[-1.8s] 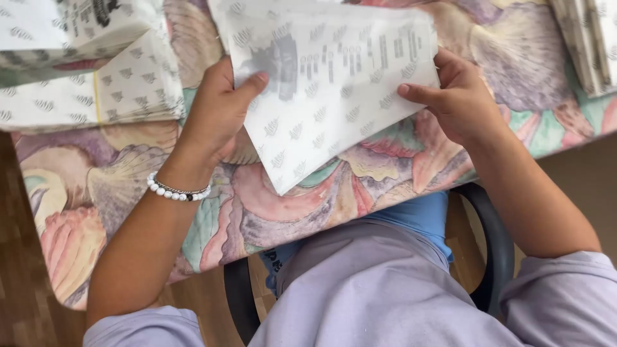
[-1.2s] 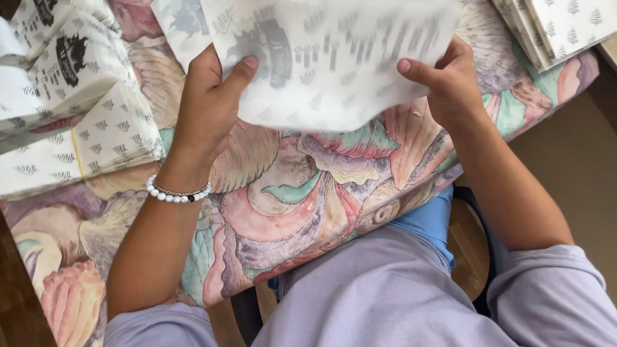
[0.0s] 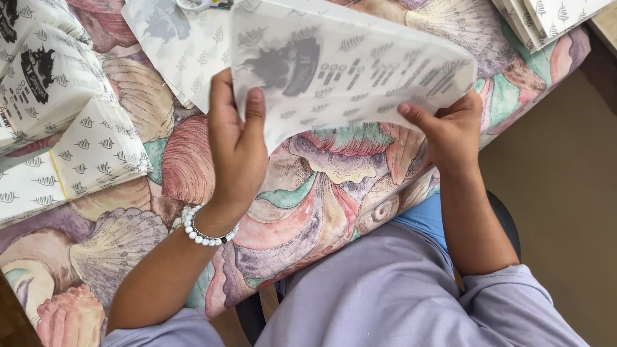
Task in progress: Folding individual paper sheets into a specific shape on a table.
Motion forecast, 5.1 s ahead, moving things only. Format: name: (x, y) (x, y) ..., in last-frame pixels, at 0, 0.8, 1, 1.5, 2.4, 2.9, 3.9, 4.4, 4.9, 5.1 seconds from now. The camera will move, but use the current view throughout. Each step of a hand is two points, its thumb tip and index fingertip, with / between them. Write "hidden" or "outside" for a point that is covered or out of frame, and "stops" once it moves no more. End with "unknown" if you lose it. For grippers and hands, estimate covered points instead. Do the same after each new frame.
white printed paper sheet: (342, 69) (348, 68) (348, 97) (343, 80) (335, 85) (327, 89) (336, 161) stops
left hand: (258, 91)/(263, 75) (253, 95)/(265, 92) (238, 96)/(250, 97) (247, 93)/(258, 93) (251, 100)/(264, 93) (248, 106)/(258, 118) (276, 116)/(278, 110) (274, 117)/(270, 112) (275, 117)/(276, 117) (271, 114)/(268, 120)
right hand: (390, 107)/(416, 77) (414, 98)/(460, 60) (416, 99)/(465, 62) (411, 103)/(451, 67) (379, 43)/(387, 33) (377, 33)/(375, 44) (320, 101)/(321, 104) (330, 108)/(313, 103) (338, 108)/(301, 111) (335, 111)/(299, 111)

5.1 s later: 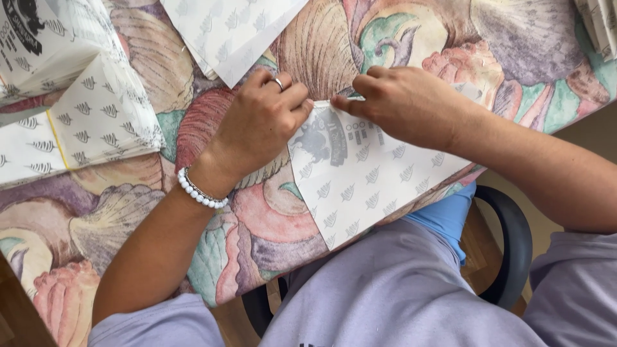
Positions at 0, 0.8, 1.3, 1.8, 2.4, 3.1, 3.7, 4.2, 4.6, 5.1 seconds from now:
white printed paper sheet: (366, 160) (378, 164) (389, 154) (381, 158) (379, 156) (383, 156) (388, 157) (385, 157) stops
left hand: (306, 100)/(300, 106) (312, 128)/(330, 101) (318, 132)/(331, 100) (313, 135)/(342, 103) (311, 136)/(346, 101) (318, 135)/(355, 100) (344, 130)/(376, 96) (339, 129)/(379, 98) (345, 131)/(375, 98) (343, 130)/(373, 98)
right hand: (374, 103)/(333, 98) (369, 100)/(332, 101) (440, 86)/(425, 84) (440, 102)/(396, 95) (440, 107)/(387, 98) (431, 108)/(378, 100) (469, 103)/(435, 88) (460, 105)/(426, 94) (494, 97)/(477, 98) (424, 105)/(424, 101)

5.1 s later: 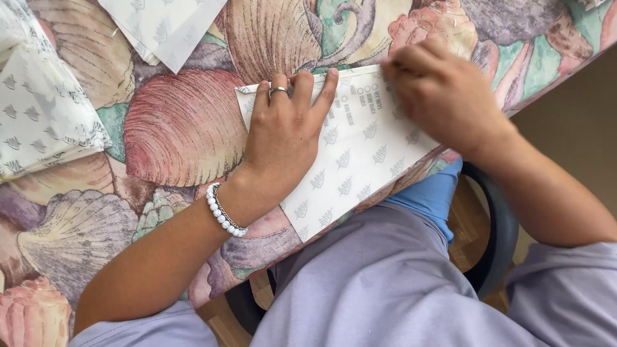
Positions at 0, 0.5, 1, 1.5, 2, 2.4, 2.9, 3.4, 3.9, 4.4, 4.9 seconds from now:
white printed paper sheet: (347, 137) (341, 145) (340, 137) (345, 136) (354, 129) outside outside (400, 91) (355, 102) (347, 97) (371, 101)
left hand: (303, 109)/(332, 71) (302, 105)/(326, 74) (273, 108)/(292, 80) (272, 102)/(283, 97) (365, 92)/(357, 79) (279, 11)/outside (271, 34)/(283, 10) (148, 131)/(205, 18) (259, 93)/(268, 80) (252, 104)/(264, 94) (280, 158)/(280, 155)
right hand: (389, 73)/(389, 70) (346, 90)/(334, 69) (383, 72)/(373, 71) (438, 68)/(416, 67) (479, 53)/outside (438, 24)/outside (382, 29)/outside (425, 30)/outside (337, 43)/(317, 17) (301, 184)/(297, 168) (312, 190)/(303, 175)

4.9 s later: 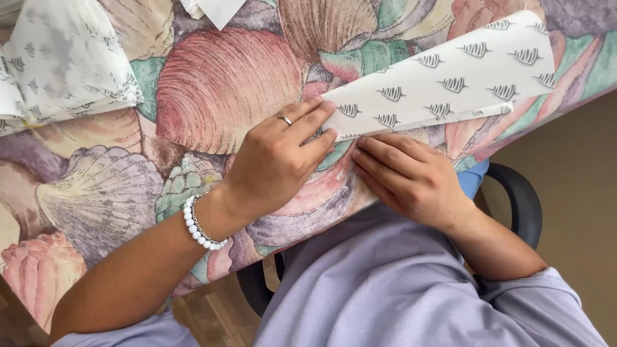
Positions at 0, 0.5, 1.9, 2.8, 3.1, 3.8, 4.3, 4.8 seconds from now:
white printed paper sheet: (443, 82) (434, 82) (429, 85) (437, 88) (427, 86) (430, 88) (430, 88) (402, 95)
left hand: (332, 134)/(332, 132) (325, 130)/(322, 138) (339, 138)/(336, 136) (334, 143)/(359, 135) (332, 135)/(346, 124) (313, 137)/(343, 129) (315, 138)/(343, 128) (319, 142)/(348, 127)
right hand: (360, 172)/(353, 155) (374, 140)/(359, 130) (416, 126)/(405, 118) (408, 131)/(403, 126) (439, 120)/(429, 117) (456, 118)/(447, 116) (437, 124)/(425, 108) (425, 75)/(401, 64)

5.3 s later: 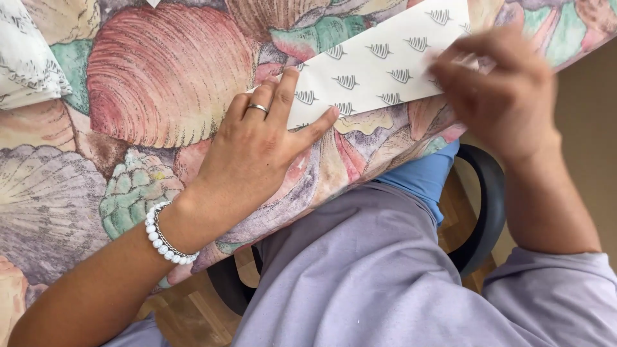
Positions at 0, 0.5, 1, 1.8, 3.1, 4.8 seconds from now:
white printed paper sheet: (376, 66) (383, 69) (351, 78) (371, 72) (336, 96) hidden
left hand: (273, 128)/(335, 106) (272, 128)/(326, 106) (285, 141)/(334, 108) (309, 88)/(306, 73) (282, 96)/(261, 97) outside
right hand: (430, 58)/(433, 69) (439, 91)/(425, 100) (348, 81)/(340, 48) (405, 24)/outside (395, 85)/(439, 85) unknown

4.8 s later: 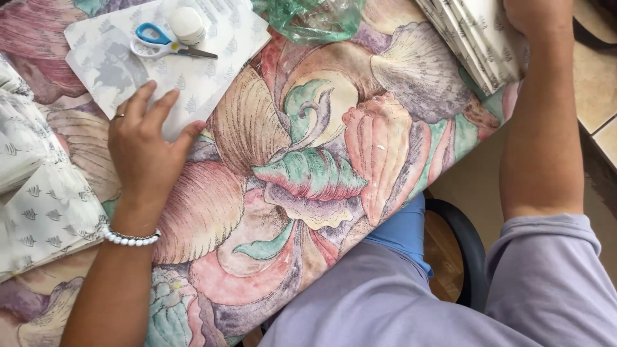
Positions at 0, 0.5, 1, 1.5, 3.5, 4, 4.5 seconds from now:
white printed paper sheet: (169, 63) (169, 63) (164, 67) (168, 71) (171, 95) (135, 126) (145, 217)
left hand: (203, 123)/(173, 92) (199, 120)/(182, 101) (162, 116)/(132, 115) (179, 114)/(173, 111) (86, 86)/(106, 96) (88, 142)/(94, 154) (96, 267)/(100, 247)

